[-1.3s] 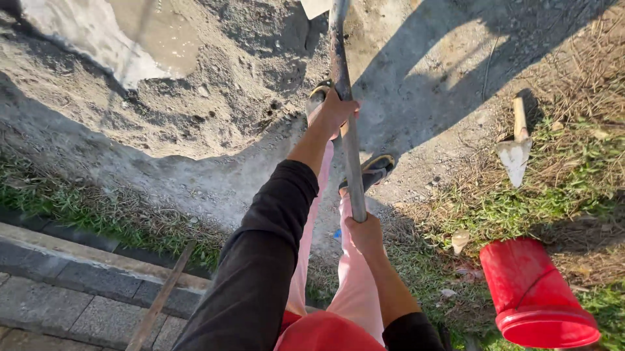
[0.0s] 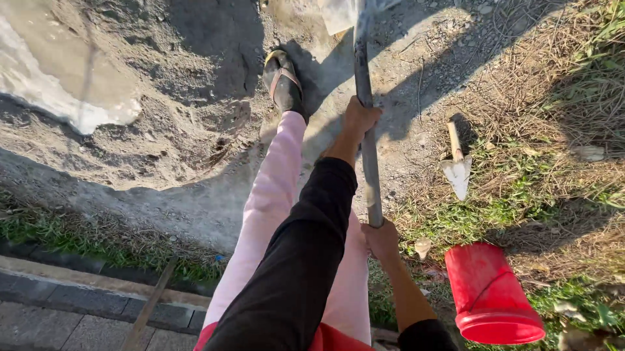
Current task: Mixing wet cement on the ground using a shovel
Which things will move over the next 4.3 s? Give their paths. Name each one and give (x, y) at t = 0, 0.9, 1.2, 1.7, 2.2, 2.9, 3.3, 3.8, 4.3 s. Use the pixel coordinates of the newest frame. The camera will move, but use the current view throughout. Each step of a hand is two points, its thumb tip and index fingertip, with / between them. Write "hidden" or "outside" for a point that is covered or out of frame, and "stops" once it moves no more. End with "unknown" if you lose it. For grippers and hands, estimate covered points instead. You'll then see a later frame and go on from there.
long-handled metal shovel: (363, 83) (235, 31) (126, 41) (248, 10) outside outside outside outside outside
left hand: (377, 110)/(365, 103) (270, 56)/(262, 55) (161, 38)/(165, 51) (292, 37)/(284, 48) outside/(297, 2) outside outside outside outside
right hand: (361, 226)/(369, 225) (308, 201)/(316, 199) (251, 200)/(267, 184) (338, 189)/(356, 183) (331, 138)/(343, 140) (249, 91)/(260, 91) (107, 60)/(133, 43) (436, 9)/(457, 10) outside

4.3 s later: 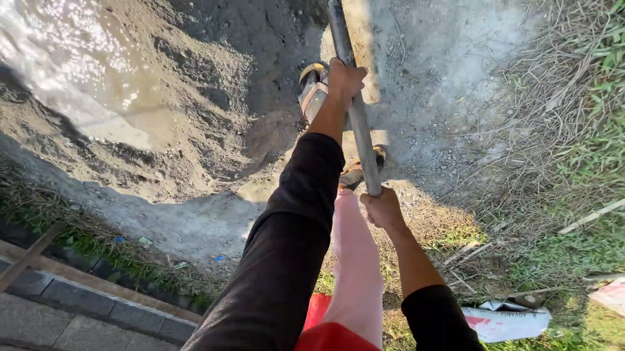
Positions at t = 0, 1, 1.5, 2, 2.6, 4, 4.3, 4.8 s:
long-handled metal shovel: (344, 47) outside outside outside outside outside outside outside
left hand: (365, 69)/(350, 68) outside/(169, 9) outside/(431, 6) outside outside outside outside outside
right hand: (366, 201)/(370, 206) (320, 205)/(335, 187) (465, 178)/(483, 172) (441, 136)/(447, 141) outside (608, 130)/(623, 111) (541, 110)/(564, 125) outside

